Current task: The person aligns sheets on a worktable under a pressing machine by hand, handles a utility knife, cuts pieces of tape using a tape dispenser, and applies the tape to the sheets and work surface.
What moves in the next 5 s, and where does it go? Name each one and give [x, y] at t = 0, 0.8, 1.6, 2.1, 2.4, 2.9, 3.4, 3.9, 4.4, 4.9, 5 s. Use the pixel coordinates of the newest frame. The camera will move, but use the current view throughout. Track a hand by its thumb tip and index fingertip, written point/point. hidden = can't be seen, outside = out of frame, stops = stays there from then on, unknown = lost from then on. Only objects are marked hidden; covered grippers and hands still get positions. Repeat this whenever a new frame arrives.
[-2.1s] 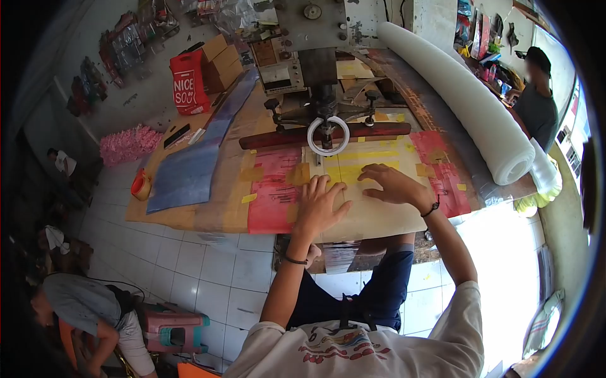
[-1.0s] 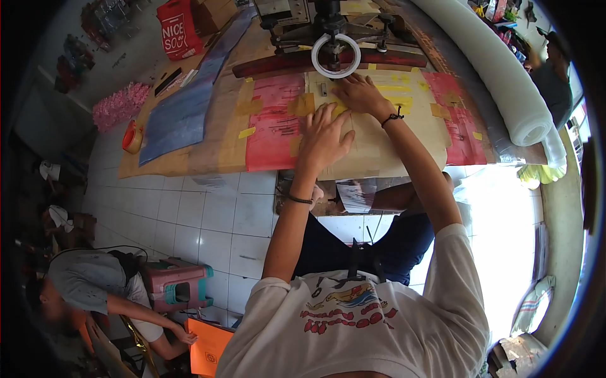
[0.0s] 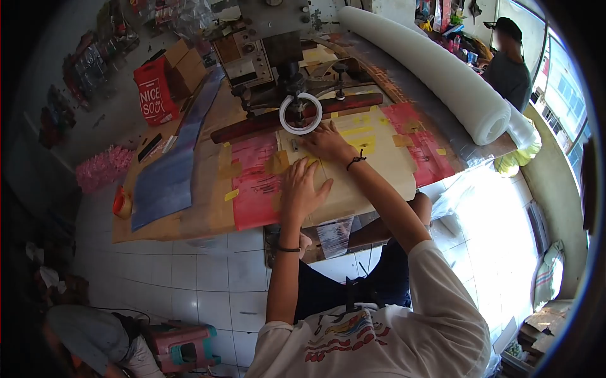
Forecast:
left hand: [329, 180]/[315, 161] [330, 181]/[315, 161] [329, 181]/[314, 162] [327, 180]/[313, 160] [327, 181]/[313, 161] [315, 182]/[310, 165] stops
right hand: [300, 142]/[302, 129] [297, 139]/[299, 127] [300, 141]/[300, 131] [298, 139]/[299, 127] [298, 141]/[299, 129] [297, 139]/[300, 130] [312, 155]/[310, 141] [324, 157]/[319, 143] [441, 112]/[433, 106] [487, 75]/[489, 69] [484, 70]/[487, 65]

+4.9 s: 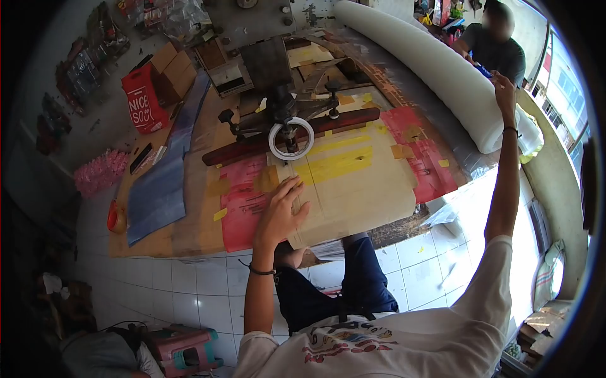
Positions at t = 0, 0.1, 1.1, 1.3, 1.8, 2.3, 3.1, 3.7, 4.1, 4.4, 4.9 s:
blue utility knife: [484, 71] [488, 64] [324, 180] [290, 186] [259, 183] [197, 234] [135, 342] [137, 359] [139, 361] [133, 373] hidden
left hand: [307, 205]/[302, 185] [307, 204]/[302, 185] [307, 204]/[301, 185] [303, 204]/[302, 186] [286, 186]/[288, 174] [224, 233]/[229, 213] [146, 335]/[147, 320] [148, 350]/[147, 337] [144, 352]/[144, 337] [141, 370]/[142, 362] outside
right hand: [494, 78]/[496, 71] [491, 72]/[493, 66] [338, 191]/[340, 184] [303, 198]/[305, 188] [285, 195]/[289, 176] [230, 243]/[232, 221] [157, 342]/[151, 325] [159, 356]/[151, 340] [167, 355]/[147, 341] [183, 315]/[173, 308] [361, 176]/[358, 162]

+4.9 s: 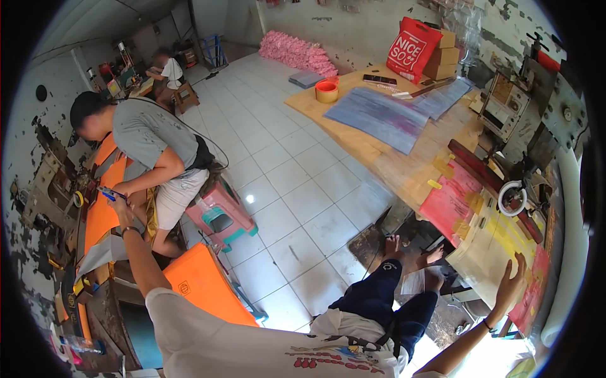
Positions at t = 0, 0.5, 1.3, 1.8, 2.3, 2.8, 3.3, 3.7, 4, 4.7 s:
blue utility knife: [111, 196] [96, 197] hidden hidden hidden hidden hidden hidden hidden hidden
left hand: [118, 194]/[122, 192] [104, 193]/[109, 198] [116, 182]/[116, 180] [488, 247]/[494, 233] [487, 241]/[492, 224] [486, 242]/[491, 224] [485, 242]/[491, 222] [486, 242]/[492, 222] [486, 245]/[492, 222] [485, 247]/[491, 225]
right hand: [512, 263]/[519, 254] [501, 255]/[504, 249] [499, 256]/[506, 246] [500, 241]/[504, 230] [498, 238]/[503, 226] [498, 236]/[503, 224] [494, 214]/[500, 204] [493, 204]/[494, 199] [492, 207]/[491, 201] [497, 246]/[504, 234]

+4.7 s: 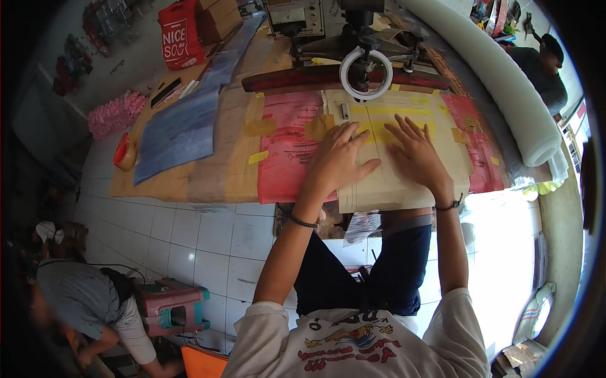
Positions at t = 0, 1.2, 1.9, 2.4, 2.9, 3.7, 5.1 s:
clear plastic sheet: [386, 153] [388, 166] stops
left hand: [376, 163]/[363, 132] [357, 172]/[353, 143] [360, 174]/[357, 157] [358, 173]/[357, 158] unknown
right hand: [391, 147]/[389, 126] [400, 165]/[399, 157] [402, 164]/[401, 157] [403, 164]/[402, 157] [405, 163]/[403, 158] [407, 162]/[404, 158] [404, 175]/[404, 151]

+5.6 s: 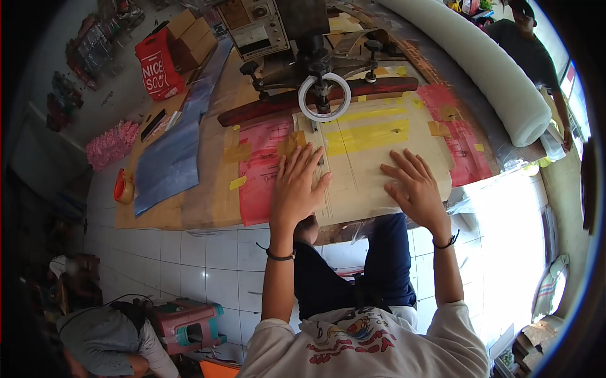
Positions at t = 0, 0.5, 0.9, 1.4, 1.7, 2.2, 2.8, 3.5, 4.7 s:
clear plastic sheet: [360, 175] [377, 199] [395, 202] [387, 183] [382, 190] [351, 188] [362, 172] [360, 166] [361, 160]
left hand: [329, 175]/[318, 147] [366, 206]/[361, 196] [372, 187]/[372, 161] [357, 173]/[360, 142] [339, 179]/[338, 174] [314, 169]/[303, 150] [352, 182]/[347, 166] [355, 176]/[341, 152] [347, 171]/[333, 145]
right hand: [389, 186]/[386, 167] [397, 228]/[393, 217] [422, 225]/[435, 178] [418, 173]/[407, 153] [415, 187]/[398, 180] [377, 184]/[373, 154] [365, 140]/[364, 121] [338, 134]/[331, 117] [321, 118]/[320, 109]

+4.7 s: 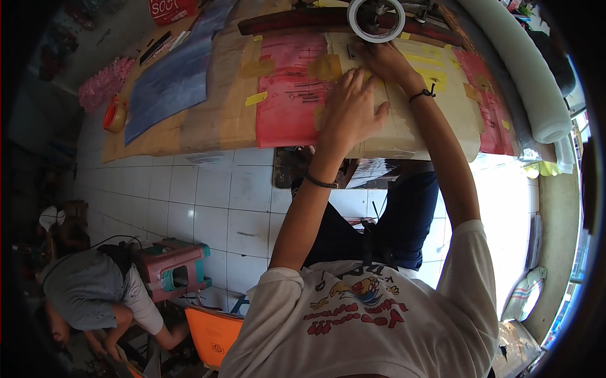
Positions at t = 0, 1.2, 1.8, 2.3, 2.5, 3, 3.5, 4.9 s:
left hand: [385, 104]/[372, 75] [383, 102]/[367, 73] [384, 99]/[366, 74] [379, 106]/[362, 75] [369, 110]/[357, 76] [369, 110]/[356, 76] [370, 112]/[369, 90] unknown

